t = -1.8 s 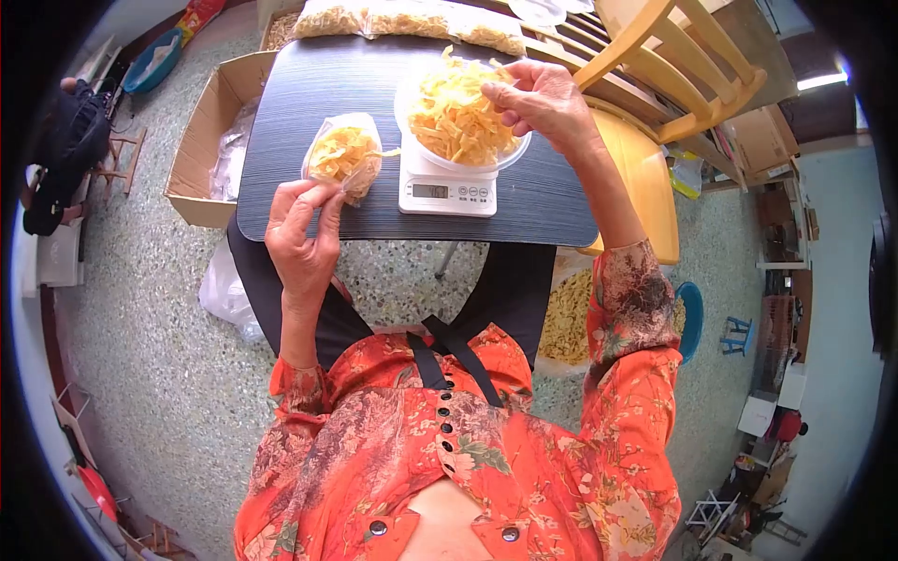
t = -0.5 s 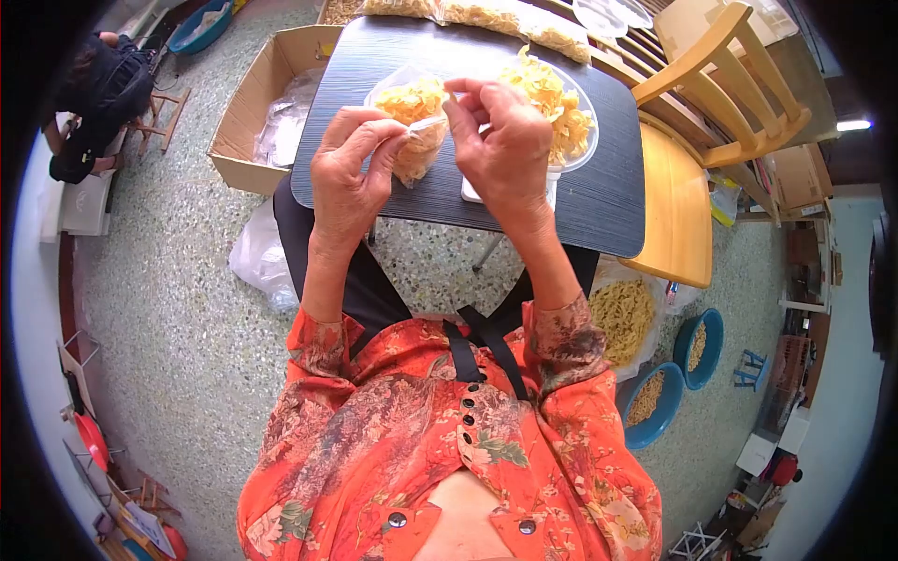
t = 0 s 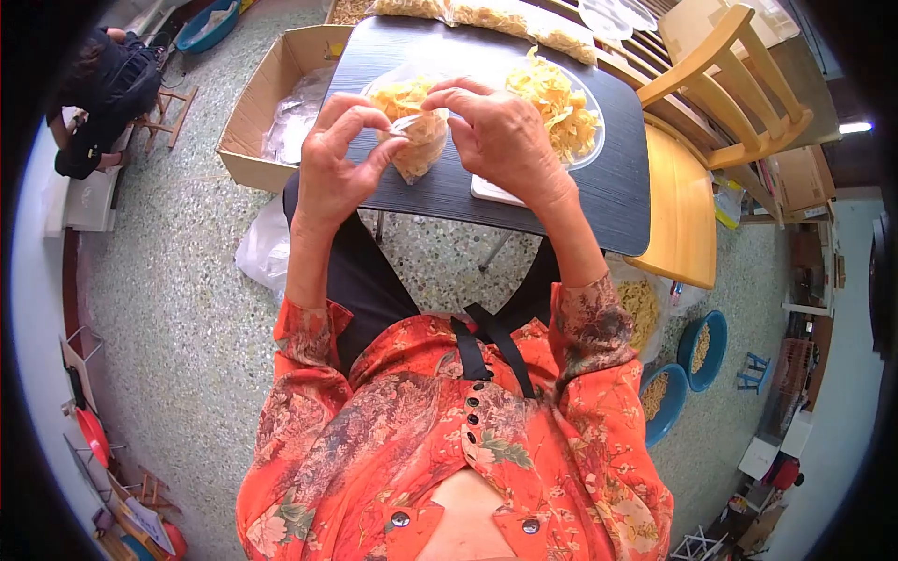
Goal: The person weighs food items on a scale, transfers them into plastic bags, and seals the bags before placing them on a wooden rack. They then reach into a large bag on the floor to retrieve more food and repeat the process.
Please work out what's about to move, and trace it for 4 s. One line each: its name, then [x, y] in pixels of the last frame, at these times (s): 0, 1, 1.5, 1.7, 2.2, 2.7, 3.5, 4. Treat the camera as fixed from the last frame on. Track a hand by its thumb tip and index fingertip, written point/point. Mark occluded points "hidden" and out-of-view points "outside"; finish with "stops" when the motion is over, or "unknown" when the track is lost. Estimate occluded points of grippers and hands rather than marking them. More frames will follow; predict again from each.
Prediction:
clear zip bag of yellow chips: [408, 126] [417, 128] [420, 131] [417, 124] [411, 125] [408, 132] [413, 145] [492, 269]
left hand: [398, 136]/[386, 122] [408, 163]/[416, 107] [410, 139]/[409, 119] [404, 138]/[404, 122] [389, 130]/[382, 115] [401, 158]/[409, 104] [407, 142]/[397, 110] [471, 256]/[473, 242]
right hand: [446, 115]/[435, 110] [443, 117]/[454, 104] [429, 137]/[437, 118] [429, 140]/[434, 114] [435, 124]/[449, 103] [433, 143]/[432, 121] [434, 135]/[452, 128] [516, 292]/[533, 283]

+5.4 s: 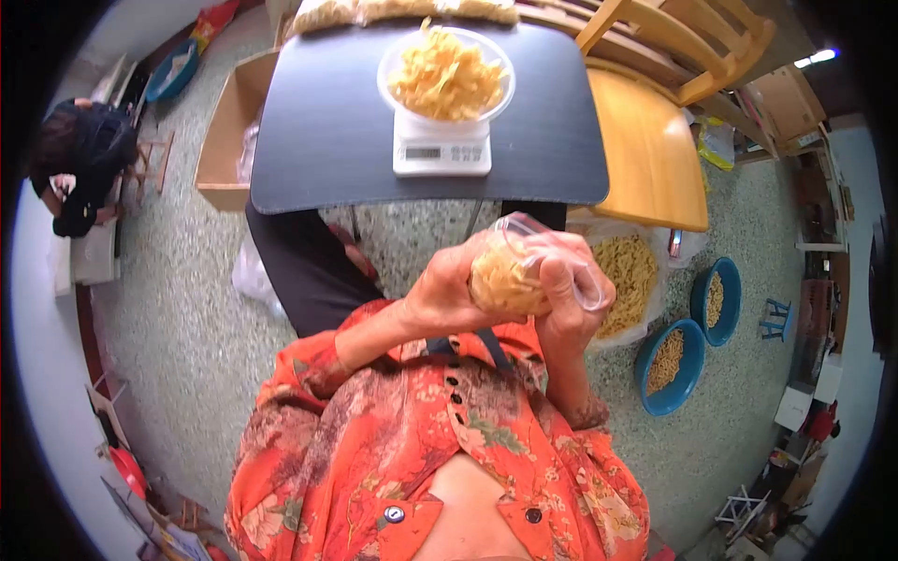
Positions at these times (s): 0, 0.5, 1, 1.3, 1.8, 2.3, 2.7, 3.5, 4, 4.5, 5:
clear zip bag of yellow chips: [514, 275] [623, 186] [633, 8] outside outside [555, 5] [534, 65] stops
clear zip bag of yellow chips: [480, 8] [480, 8] [480, 8] [480, 8] [480, 8] [480, 8] [480, 8] [480, 7] outside outside outside
left hand: [524, 324]/[533, 253] [606, 304]/[629, 155] outside outside outside outside outside outside outside outside outside
right hand: [544, 261]/[534, 252] [620, 194]/[654, 187] outside/[669, 7] outside outside [599, 9]/[593, 13] [574, 68]/[566, 76] [503, 13]/[521, 10] [509, 4]/[514, 4] outside outside

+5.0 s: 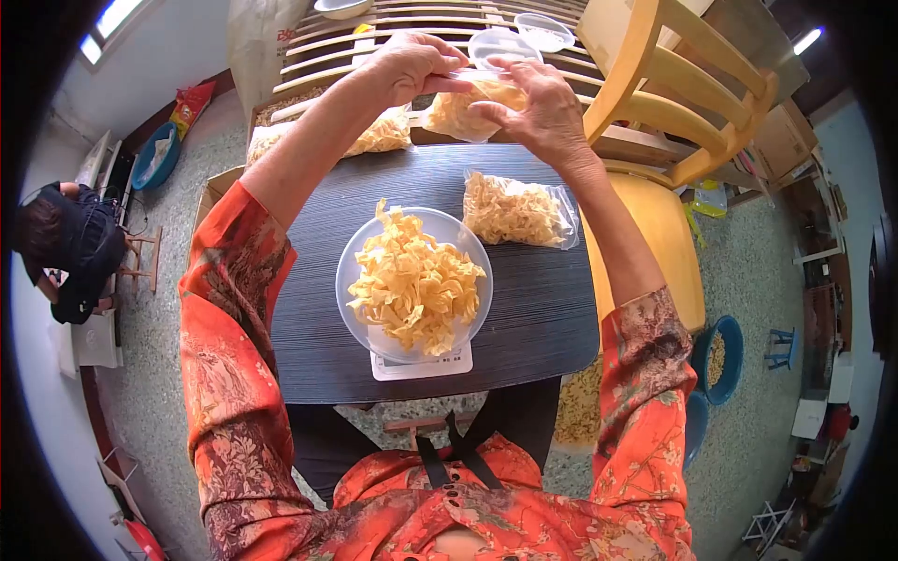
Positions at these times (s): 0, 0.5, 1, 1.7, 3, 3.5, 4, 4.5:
clear zip bag of yellow chips: [470, 108] [490, 86] [466, 96] [456, 120] stops
left hand: [465, 57]/[468, 60] [454, 61]/[448, 54] [449, 85]/[449, 86] [451, 97]/[424, 102] [435, 147]/[439, 91] [450, 110]/[451, 82] [361, 105]/[363, 103] [346, 120]/[360, 115]
right hand: [469, 110]/[491, 64] [538, 40]/[529, 42] [513, 69]/[511, 70] [489, 101]/[492, 105] [488, 113]/[492, 115] [488, 114]/[491, 120] [461, 99]/[441, 94] [421, 133]/[391, 123]

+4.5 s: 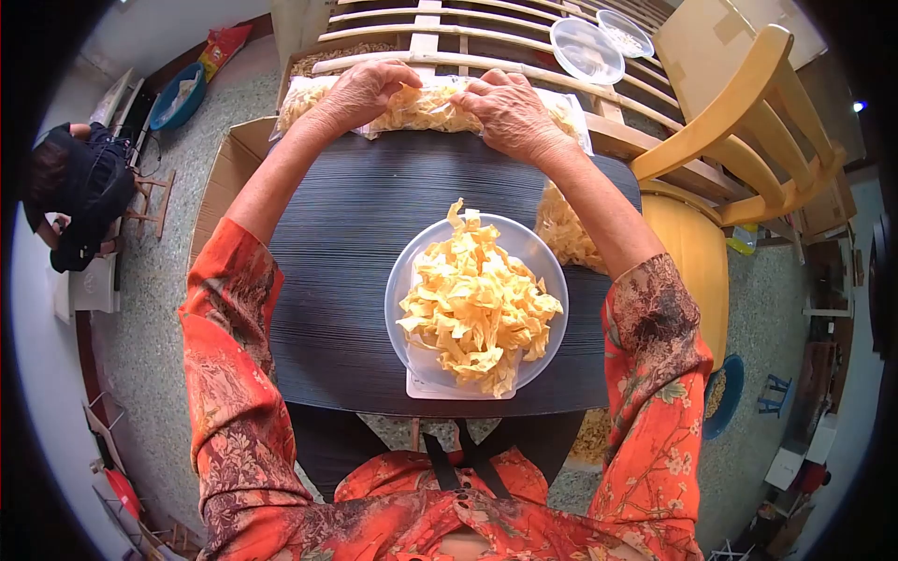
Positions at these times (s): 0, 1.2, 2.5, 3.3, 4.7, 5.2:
clear zip bag of yellow chips: [568, 229] [568, 229] [629, 229] [621, 237] [613, 231] [627, 221]
left hand: [401, 85]/[418, 83] [446, 88]/[471, 84] [628, 210]/[660, 179] [641, 215]/[642, 212] [620, 217]/[627, 199] [672, 195]/[680, 190]
right hand: [487, 117]/[454, 99] [647, 241]/[632, 264] [669, 223]/[680, 210] [657, 249]/[668, 239] [643, 238]/[647, 221] [671, 207]/[691, 196]

